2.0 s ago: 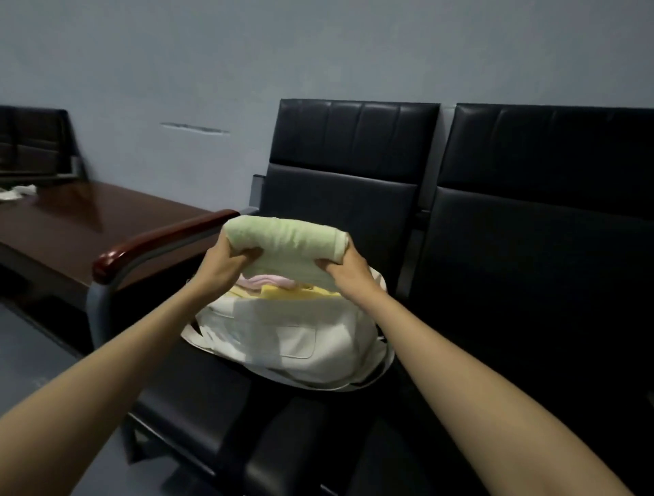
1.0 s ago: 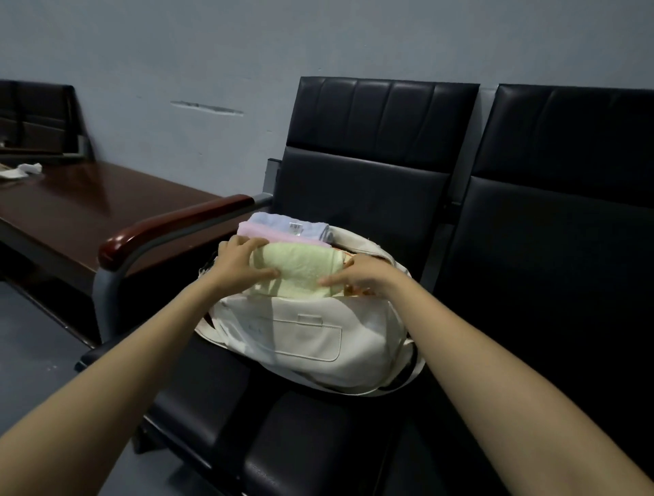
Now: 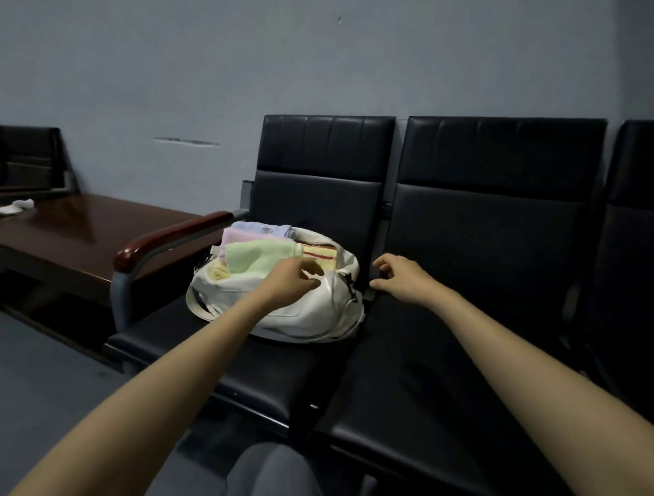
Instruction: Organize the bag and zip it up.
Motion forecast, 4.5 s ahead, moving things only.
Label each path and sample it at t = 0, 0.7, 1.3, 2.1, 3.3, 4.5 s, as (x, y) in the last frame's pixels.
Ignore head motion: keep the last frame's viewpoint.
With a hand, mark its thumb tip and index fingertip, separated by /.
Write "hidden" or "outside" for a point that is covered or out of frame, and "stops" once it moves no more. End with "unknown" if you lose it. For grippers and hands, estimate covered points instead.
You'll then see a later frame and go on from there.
left hand: (317, 281)/(321, 273) (302, 242)/(300, 233) (279, 206)/(273, 186) (280, 240)/(287, 235) (257, 229)/(261, 225) (263, 245)/(266, 238)
right hand: (369, 282)/(371, 264) (344, 255)/(346, 241) (314, 217)/(313, 207) (318, 245)/(314, 238) (299, 207)/(299, 207) (270, 197)/(272, 199)

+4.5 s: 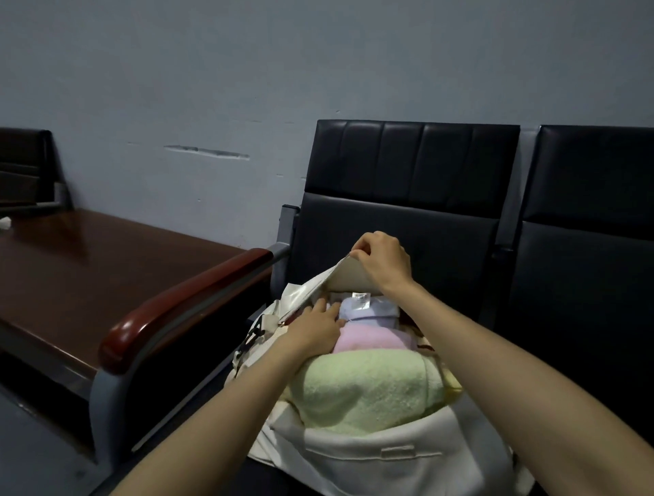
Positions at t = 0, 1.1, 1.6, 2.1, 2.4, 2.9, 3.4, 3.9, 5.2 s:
light green towel: (368, 389) (368, 389) (368, 389) (368, 389) (368, 389) (364, 382) (371, 371) (369, 341) (341, 342)
white zippered shoulder bag: (373, 419) (374, 418) (373, 422) (372, 421) (377, 426) (374, 425) (375, 429) (386, 422) (367, 413)
left hand: (339, 320)/(337, 304) (300, 287)/(297, 291) (336, 297)/(341, 293) (335, 302)/(335, 304) (361, 386)/(362, 343) (369, 364)/(368, 344) (369, 402)/(393, 375) (383, 338)/(379, 369) (307, 390)/(294, 364)
right hand: (354, 245)/(355, 246) (376, 295)/(368, 288) (385, 284)/(375, 291) (412, 316)/(397, 301) (413, 345)/(399, 317) (418, 385)/(443, 382) (422, 420)/(472, 416) (390, 390)/(404, 384) (394, 371)/(405, 349)

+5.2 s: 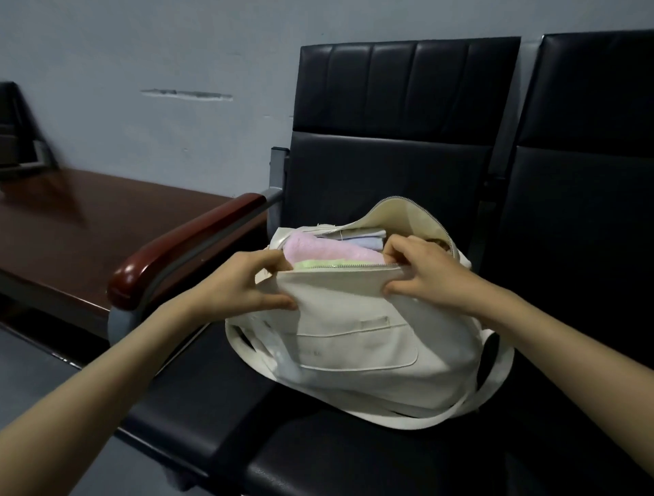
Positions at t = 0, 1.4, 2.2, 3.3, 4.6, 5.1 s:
white zippered shoulder bag: (358, 322) (360, 308) (362, 298) (356, 320) (362, 310) (363, 310)
left hand: (303, 306)/(289, 285) (318, 233)/(310, 232) (334, 217)/(325, 220) (258, 241)/(252, 263) (226, 203)/(228, 209) (225, 209)/(226, 213)
right hand: (383, 288)/(391, 266) (401, 256)/(407, 253) (364, 179)/(361, 187) (357, 258)/(352, 252) (293, 230)/(295, 226) (231, 215)/(245, 217)

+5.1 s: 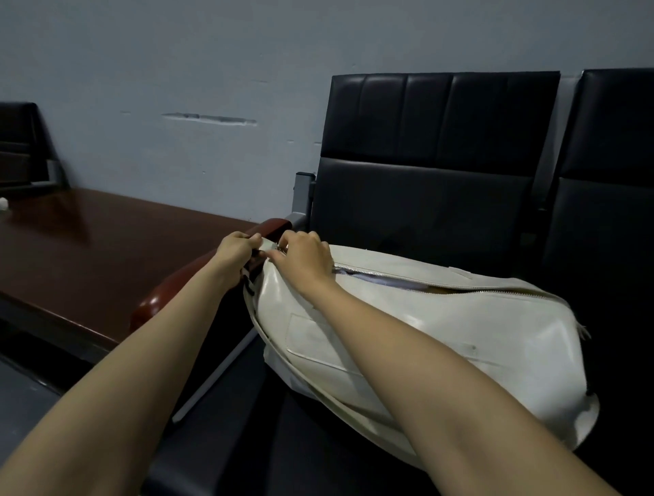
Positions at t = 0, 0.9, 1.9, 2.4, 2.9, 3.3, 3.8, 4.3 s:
left hand: (260, 236)/(259, 241) (273, 214)/(273, 220) (259, 240)/(264, 250) (277, 259)/(266, 253) (301, 244)/(301, 245) (328, 246)/(340, 242) (397, 262)/(389, 262) (519, 295)/(498, 271)
right hand: (269, 244)/(282, 245) (311, 227)/(315, 232) (293, 258)/(304, 264) (305, 259)/(314, 272) (325, 237)/(329, 242) (418, 250)/(424, 265) (458, 239)/(454, 254) (564, 243)/(564, 262)

